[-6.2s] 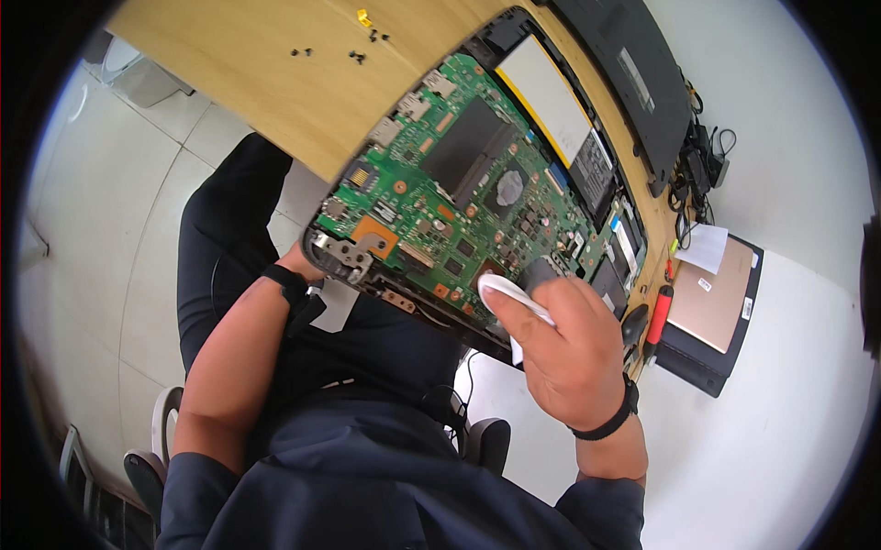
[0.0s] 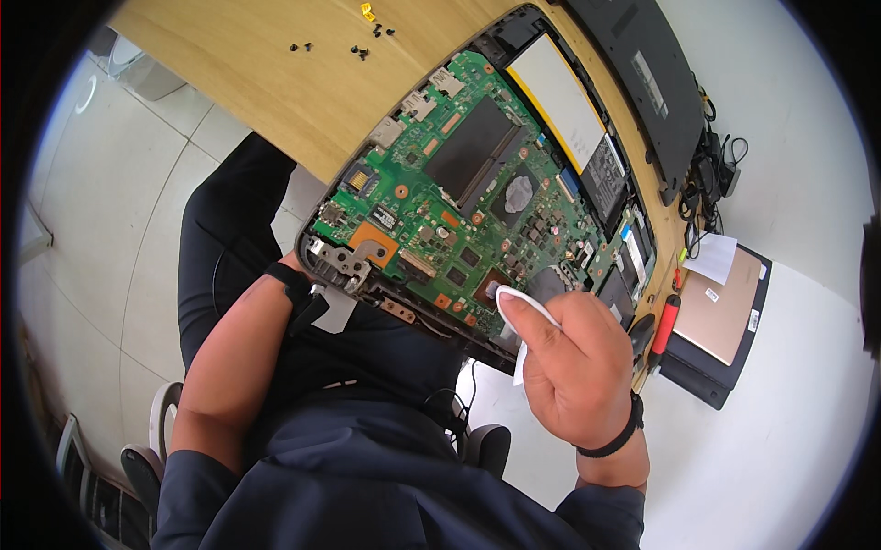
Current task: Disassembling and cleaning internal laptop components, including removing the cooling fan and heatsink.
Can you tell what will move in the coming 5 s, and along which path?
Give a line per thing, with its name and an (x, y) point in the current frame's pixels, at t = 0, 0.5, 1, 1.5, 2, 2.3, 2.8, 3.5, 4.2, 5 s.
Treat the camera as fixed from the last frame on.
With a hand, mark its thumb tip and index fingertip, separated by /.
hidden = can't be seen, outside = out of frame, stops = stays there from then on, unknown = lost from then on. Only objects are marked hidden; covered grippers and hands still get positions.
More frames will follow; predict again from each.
white cleaning tissue: (522, 311) (515, 321) (522, 315) (523, 308) (510, 314) (497, 318) (509, 297) (630, 303) (570, 199) (540, 200)
right hand: (530, 347)/(508, 295) (529, 356)/(502, 306) (537, 353)/(511, 301) (536, 351)/(511, 294) (526, 356)/(495, 299) (519, 355)/(488, 304) (520, 347)/(497, 294) (629, 318)/(624, 259) (588, 226)/(557, 174) (550, 264)/(528, 196)

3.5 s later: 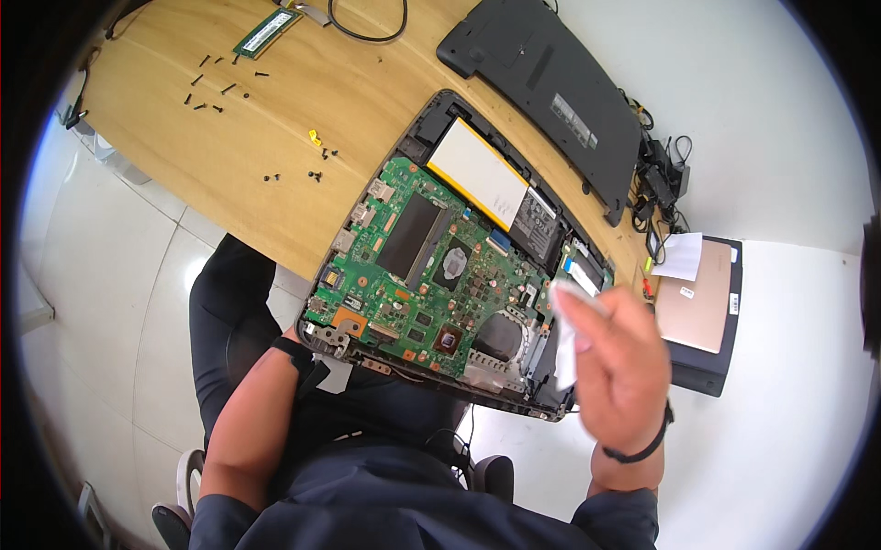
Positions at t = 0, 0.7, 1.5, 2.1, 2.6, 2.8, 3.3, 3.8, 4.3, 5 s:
white cleaning tissue: (564, 330) (504, 254) (482, 260) (488, 268) (490, 278) (489, 280) (484, 288) (541, 291) (556, 425) (427, 499)
right hand: (570, 341)/(548, 296) (525, 272)/(489, 237) (500, 309)/(469, 260) (511, 262)/(479, 249) (505, 258)/(480, 256) (504, 259)/(479, 257) (498, 266)/(473, 262) (545, 269)/(513, 263) (572, 399)/(539, 381) (437, 473)/(397, 462)

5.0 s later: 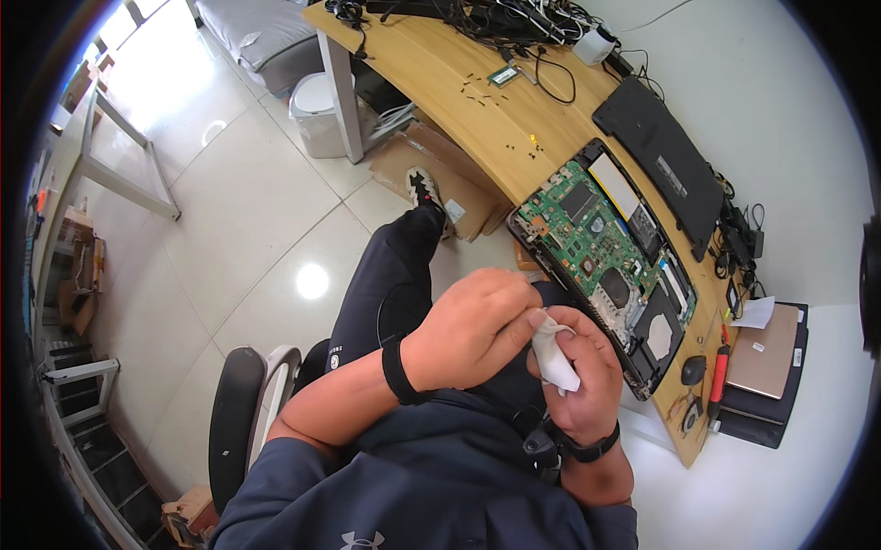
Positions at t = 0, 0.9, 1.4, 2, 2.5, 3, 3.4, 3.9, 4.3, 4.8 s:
white cleaning tissue: (553, 353) (341, 236) (382, 251) (388, 267) (386, 266) (377, 265) (356, 249) (507, 253) (623, 251) (601, 229)
white lidded trash can: (322, 115) (322, 115) (322, 115) (316, 103) (317, 108) (289, 142) (333, 209) (339, 214) stops
left hand: (536, 318)/(527, 316) (295, 133)/(295, 142) (322, 126)/(322, 129) (317, 121)/(316, 123) (321, 120)/(320, 124) (300, 167)/(296, 172) (343, 237)/(338, 243) (339, 239)/(340, 224) (365, 257)/(357, 267) (377, 277)/(367, 285)
right hand: (565, 335)/(542, 313) (343, 225)/(324, 219) (382, 245)/(372, 246) (389, 261)/(380, 263) (386, 260)/(377, 262) (376, 260)/(367, 262) (357, 241)/(346, 240) (517, 241)/(502, 225) (631, 258)/(619, 241) (617, 244)/(602, 230)

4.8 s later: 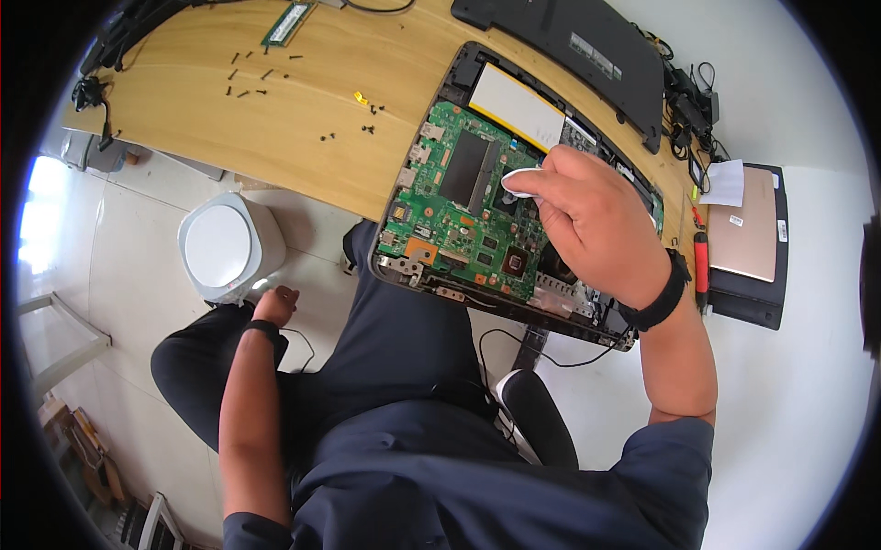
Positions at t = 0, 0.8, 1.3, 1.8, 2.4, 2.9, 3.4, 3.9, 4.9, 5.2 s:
white cleaning tissue: (520, 186) (528, 190) (541, 194) (545, 200) (545, 213) (546, 220) (577, 221) (480, 340) (223, 282) (228, 275)
left hand: (296, 290)/(293, 301) (299, 295)/(296, 304) (300, 296)/(297, 303) (302, 295)/(299, 304) (302, 294)/(298, 301) (303, 293)/(299, 300) (302, 287)/(297, 295) (293, 273)/(293, 284) (204, 281)/(211, 272) (210, 268)/(219, 262)
right hand: (551, 200)/(523, 187) (559, 198)/(532, 190) (557, 192)/(538, 188) (559, 191)/(538, 185) (557, 197)/(534, 191) (553, 200)/(532, 199) (577, 198)/(552, 195) (479, 306)/(427, 280) (215, 275)/(210, 274) (221, 266)/(216, 264)

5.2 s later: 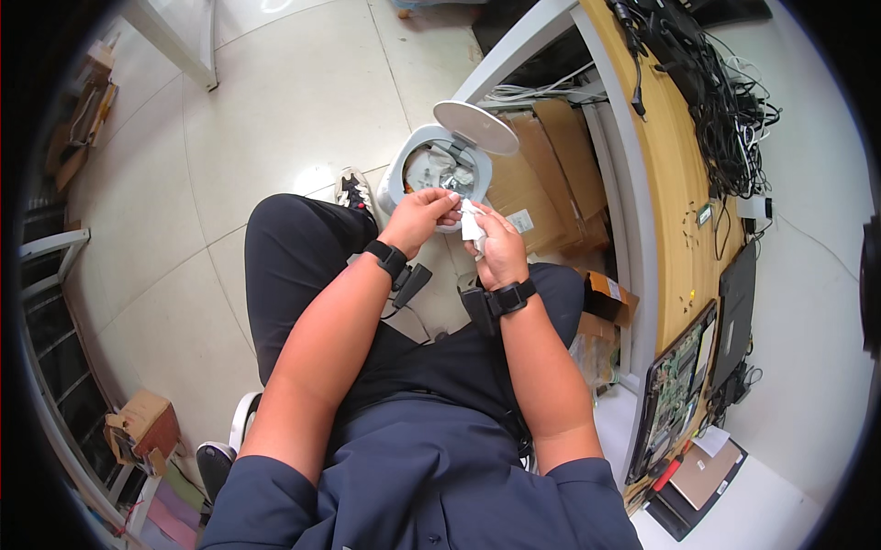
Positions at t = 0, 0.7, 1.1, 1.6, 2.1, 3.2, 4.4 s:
white cleaning tissue: (471, 223) (656, 406) (678, 401) (676, 384) (676, 386) (588, 311) (547, 265)
left hand: (454, 195)/(458, 198) (420, 166)/(423, 173) (468, 224)/(461, 234) (461, 246)/(448, 251) (462, 247)/(449, 250) (559, 251)/(548, 274) (487, 189)/(486, 208)
right hand: (479, 213)/(468, 202) (665, 401)/(667, 380) (684, 396)/(684, 382) (678, 388)/(679, 375) (680, 390)/(679, 380) (603, 302)/(591, 281) (560, 253)/(548, 233)

